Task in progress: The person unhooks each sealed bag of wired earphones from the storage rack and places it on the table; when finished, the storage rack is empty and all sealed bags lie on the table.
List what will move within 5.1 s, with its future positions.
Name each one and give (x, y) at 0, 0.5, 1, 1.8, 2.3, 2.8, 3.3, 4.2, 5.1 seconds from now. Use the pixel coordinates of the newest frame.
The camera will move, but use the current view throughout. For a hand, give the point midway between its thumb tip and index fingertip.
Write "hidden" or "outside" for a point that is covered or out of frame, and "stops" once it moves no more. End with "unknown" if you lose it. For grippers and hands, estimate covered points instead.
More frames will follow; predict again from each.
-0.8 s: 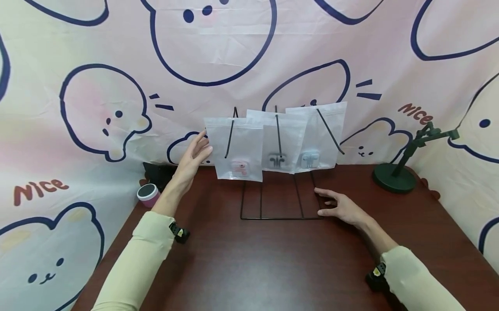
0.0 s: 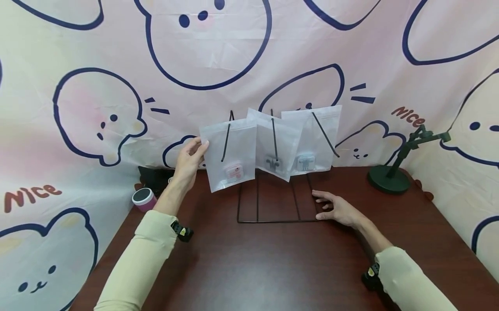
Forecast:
white pouch with pink earphones: (230, 155) (231, 163) (228, 165) (217, 192) (196, 212) (194, 207) (197, 208) (216, 213) (216, 213)
left hand: (204, 140) (203, 139) (204, 136) (191, 158) (172, 176) (163, 173) (171, 170) (181, 177) (207, 148)

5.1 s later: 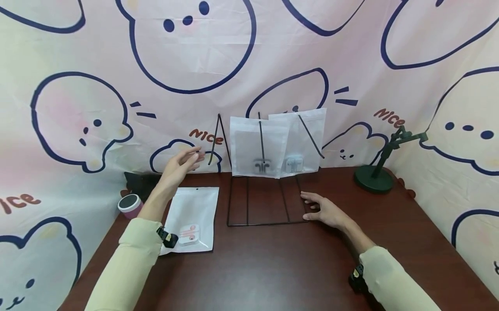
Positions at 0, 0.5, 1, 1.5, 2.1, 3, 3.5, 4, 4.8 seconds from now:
white pouch with black earphones: (259, 148) (259, 148) (258, 150) (255, 162) (253, 178) (248, 205) (201, 214) (162, 214) (168, 218)
left hand: (195, 151) (222, 139) (229, 134) (231, 141) (230, 152) (221, 178) (173, 186) (133, 184) (145, 191)

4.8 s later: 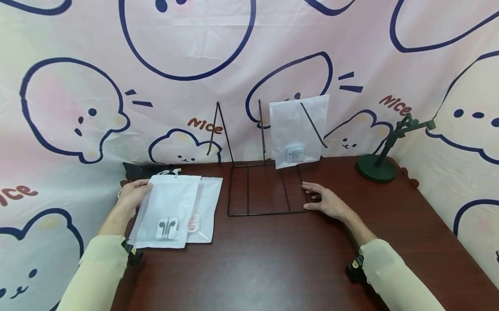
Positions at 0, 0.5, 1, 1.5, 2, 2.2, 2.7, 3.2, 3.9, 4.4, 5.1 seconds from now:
left hand: (144, 182) (149, 179) (157, 172) (197, 174) (220, 186) (223, 188) (226, 196) stops
right hand: (298, 195) (298, 195) (298, 194) (298, 195) (298, 195) (298, 195) (298, 195) (298, 195) (312, 158) (324, 112) (326, 110)

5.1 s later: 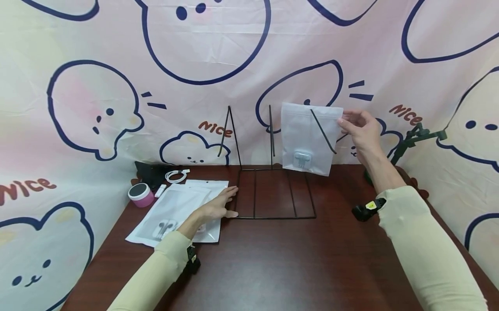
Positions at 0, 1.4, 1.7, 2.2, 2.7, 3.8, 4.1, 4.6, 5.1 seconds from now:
white pouch with light blue earphones: (310, 139) (313, 145) (318, 157) (328, 177) (338, 195) (363, 201) (359, 201) (353, 206) (352, 212)
right hand: (336, 116) (329, 117) (334, 122) (349, 142) (364, 159) (391, 162) (377, 159) (366, 166) (366, 168)

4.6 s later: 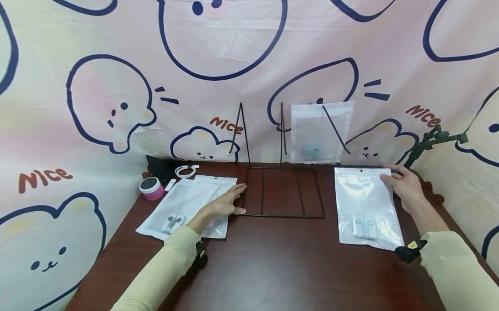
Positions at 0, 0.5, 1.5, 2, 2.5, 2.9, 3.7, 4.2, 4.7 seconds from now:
white pouch with teal earphones: (320, 133) (320, 133) (320, 133) (320, 133) (324, 136) (328, 146) (341, 182) (363, 201) (381, 208)
right hand: (379, 168) (379, 169) (366, 144) (352, 110) (345, 109) (351, 113) (366, 143) (388, 158) (405, 164)

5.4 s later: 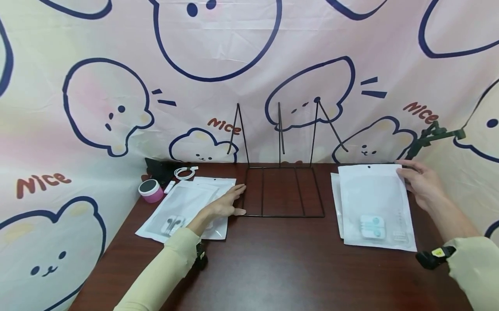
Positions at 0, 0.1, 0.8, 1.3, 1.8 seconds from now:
right hand: (392, 162) (388, 163) (382, 168) (382, 169) (384, 164)

